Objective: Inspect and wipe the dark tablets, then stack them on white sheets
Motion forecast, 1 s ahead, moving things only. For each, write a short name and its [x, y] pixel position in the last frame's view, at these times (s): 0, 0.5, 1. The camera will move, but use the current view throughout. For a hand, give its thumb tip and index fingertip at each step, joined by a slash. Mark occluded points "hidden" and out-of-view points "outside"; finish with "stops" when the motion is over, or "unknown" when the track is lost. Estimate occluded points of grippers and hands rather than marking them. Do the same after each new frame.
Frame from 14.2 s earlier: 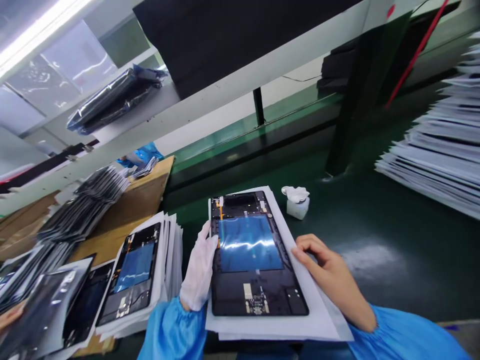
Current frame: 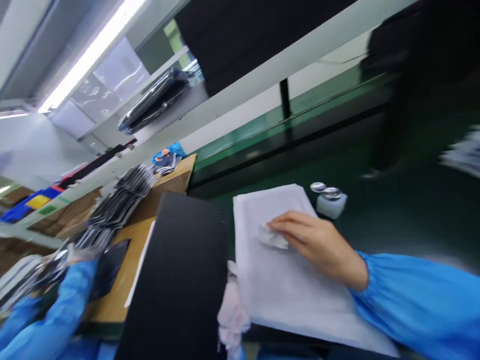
small white wiping cloth: [272, 237] [336, 184] [338, 186]
right hand: [284, 223]/[272, 224] [345, 198]/[331, 187] [327, 232]/[322, 229]

